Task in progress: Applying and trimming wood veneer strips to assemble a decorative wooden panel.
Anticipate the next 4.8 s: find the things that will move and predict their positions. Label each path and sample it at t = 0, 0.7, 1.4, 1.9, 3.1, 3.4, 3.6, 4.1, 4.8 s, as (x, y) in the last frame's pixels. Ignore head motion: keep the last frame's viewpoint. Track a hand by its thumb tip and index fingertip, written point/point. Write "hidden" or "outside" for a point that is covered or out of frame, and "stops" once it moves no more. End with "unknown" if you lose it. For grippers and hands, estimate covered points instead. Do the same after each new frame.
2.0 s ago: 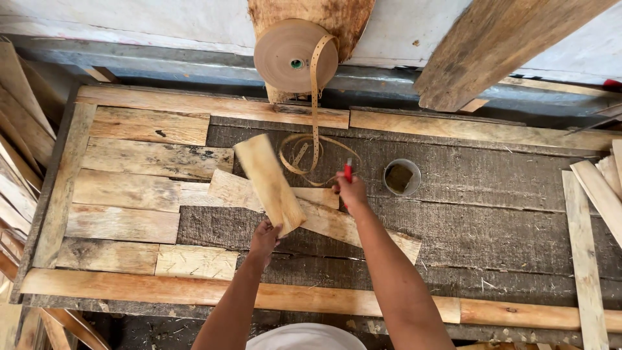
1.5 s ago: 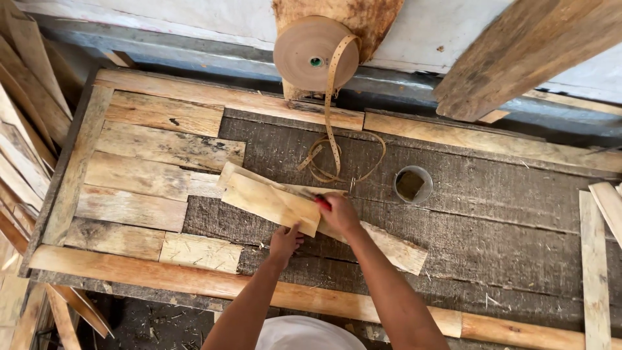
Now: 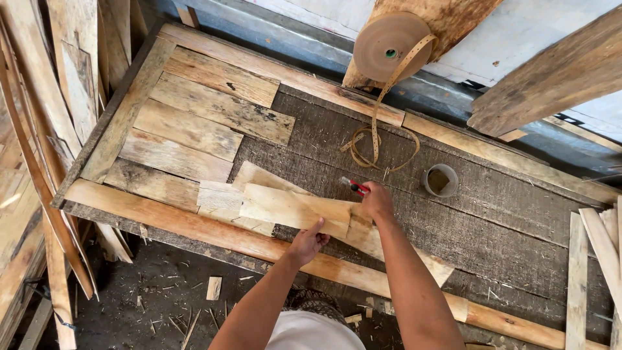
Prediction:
red utility knife: (357, 187) (367, 219) stops
small bunch of pale veneer offcuts: (296, 211) (290, 214) (364, 244) (444, 285) (510, 276) (541, 275) (577, 282) outside outside
left hand: (322, 218)/(324, 227) (323, 236)/(327, 240) (371, 260)/(374, 261) (449, 300)/(447, 297) (508, 294)/(504, 306) (539, 295)/(532, 303) (568, 301)/(559, 306) outside/(609, 296) (621, 288)/(601, 277)
right hand: (367, 192)/(364, 183) (315, 222)/(328, 220) (390, 264)/(398, 255) (466, 326)/(487, 299) (515, 323)/(548, 299) (548, 324)/(582, 299) (585, 329)/outside outside outside

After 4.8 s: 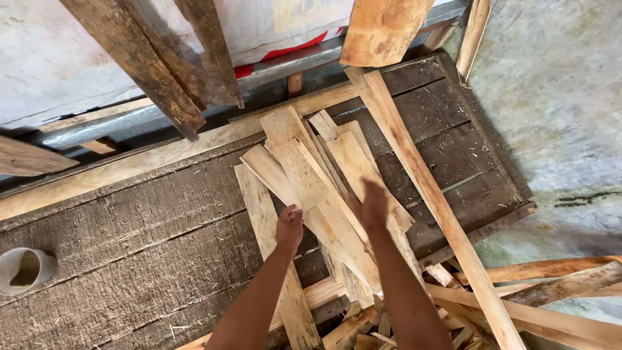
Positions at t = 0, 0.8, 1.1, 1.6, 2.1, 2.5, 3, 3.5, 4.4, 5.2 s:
stack of long veneer strips: hidden (285, 178) (265, 183) (213, 213) (247, 240) (257, 247) (261, 240) (251, 234) (246, 247) (244, 248)
wide tan veneer strip: hidden (301, 161) (301, 161) (301, 161) (301, 161) (301, 161) (301, 170) (232, 219) hidden hidden
long pale veneer strip: hidden hidden hidden (217, 247) (183, 277) (183, 277) (183, 277) (183, 277) (183, 277) (150, 289)
left hand: (301, 211)/(294, 206) (302, 216)/(298, 221) (285, 222)/(283, 223) (257, 242)/(253, 246) (274, 263)/(281, 261) (261, 252)/(267, 253) (265, 242)/(269, 244) (257, 241)/(263, 244) (246, 253)/(254, 255) (243, 253)/(251, 256)
right hand: (348, 194)/(362, 177) (336, 202)/(333, 199) (319, 214)/(319, 210) (324, 213)/(327, 209) (276, 241)/(278, 230) (328, 215)/(349, 195) (330, 220)/(340, 204) (286, 247)/(282, 241) (298, 231)/(305, 214) (299, 217)/(302, 214)

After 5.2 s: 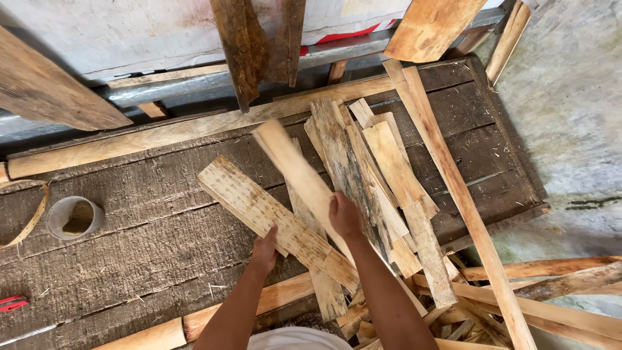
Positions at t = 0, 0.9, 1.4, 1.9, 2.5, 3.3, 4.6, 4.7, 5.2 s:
long pale veneer strip: (316, 194) (285, 232) hidden hidden hidden hidden hidden hidden hidden
long speckled veneer strip: (305, 214) (309, 186) (288, 223) hidden hidden hidden hidden hidden hidden
dark-stained veneer strip: (347, 170) (347, 170) (347, 170) (342, 166) (297, 208) (301, 207) hidden hidden hidden
short tan veneer strip: hidden hidden hidden (338, 151) (338, 151) (329, 152) (265, 219) stops
greyish mottled veneer strip: hidden hidden hidden hidden hidden (357, 165) (331, 177) (328, 183) (328, 183)
right hand: (333, 196)/(334, 194) (325, 196)/(328, 189) (334, 209)/(359, 188) (352, 202)/(355, 195) (333, 212)/(345, 200) (344, 194)/(353, 182) (352, 202)/(357, 205) (356, 204)/(373, 195) (366, 207)/(372, 201)

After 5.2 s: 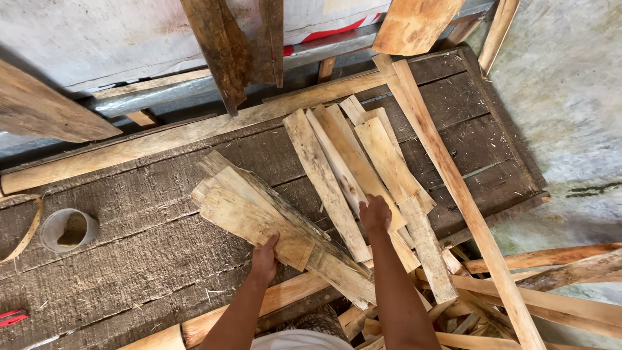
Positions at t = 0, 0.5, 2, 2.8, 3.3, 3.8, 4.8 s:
stack of long veneer strips: (277, 228) (264, 224) (287, 219) (249, 234) (194, 259) (103, 312) (60, 347)
pale veneer strip with dark knot: (342, 175) (284, 179) (286, 211) hidden hidden hidden hidden
wide orange-tinted veneer strip: (355, 156) (355, 156) (328, 137) (232, 232) (182, 261) (93, 317) outside
left hand: (277, 233)/(278, 236) (272, 233)/(276, 238) (282, 222)/(286, 227) (253, 241)/(258, 240) (200, 270)/(212, 261) (90, 337)/(110, 326) outside
right hand: (361, 203)/(367, 196) (320, 215)/(308, 194) (383, 174)/(381, 174) (277, 238)/(297, 218) (234, 260)/(254, 235) (140, 314)/(170, 282) (83, 338)/(114, 297)

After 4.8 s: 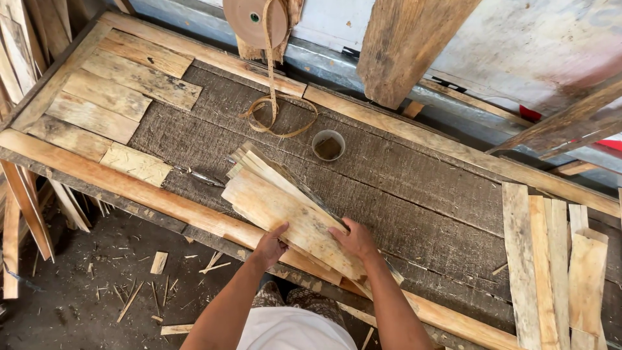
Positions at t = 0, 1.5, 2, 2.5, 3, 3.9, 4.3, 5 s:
stack of long veneer strips: (301, 222) (217, 166) (229, 165) stops
wide orange-tinted veneer strip: (292, 224) (215, 169) (226, 168) (218, 168) hidden hidden hidden hidden
length of perforated brown paper tape: (274, 111) (274, 111) (274, 111) (274, 111) (274, 111) (274, 111) (274, 111) (283, 97)
large roll of brown paper tape: (256, 17) (256, 17) (256, 17) (256, 17) (256, 17) outside outside (261, 5)
left hand: (288, 222)/(293, 228) (207, 167)/(216, 171) (218, 167)/(218, 177) (216, 158)/(204, 174) (249, 67)/(245, 64) (247, 36)/(242, 27) outside outside
right hand: (329, 230)/(343, 219) (273, 171)/(286, 166) (283, 168)/(292, 167) (278, 156)/(290, 151) (278, 62)/(290, 52) outside outside outside

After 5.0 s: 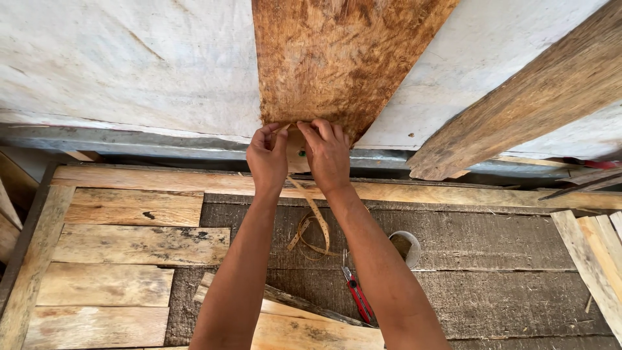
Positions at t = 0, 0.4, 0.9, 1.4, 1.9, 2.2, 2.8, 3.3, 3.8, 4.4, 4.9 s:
length of perforated brown paper tape: (317, 214) (308, 215) (312, 210) (307, 207) (306, 212) (321, 218) (287, 244) (319, 254) (260, 256) (271, 263) (147, 275)
left hand: (283, 130)/(280, 128) (287, 123)/(284, 134) (292, 119)/(290, 128) (288, 117)/(285, 122) (293, 129)/(293, 126) (279, 138)/(282, 137) (167, 237)/(186, 231) (319, 287)/(327, 300) (212, 279)/(229, 276) (270, 290)/(269, 301) (126, 294)/(120, 286)
right hand: (306, 141)/(301, 124) (306, 143)/(302, 122) (307, 146)/(303, 119) (306, 142)/(299, 117) (308, 143)/(302, 121) (310, 147)/(303, 117) (354, 252)/(350, 246) (335, 276)/(329, 260) (360, 277)/(357, 274) (285, 295)/(280, 280) (212, 308)/(213, 300)

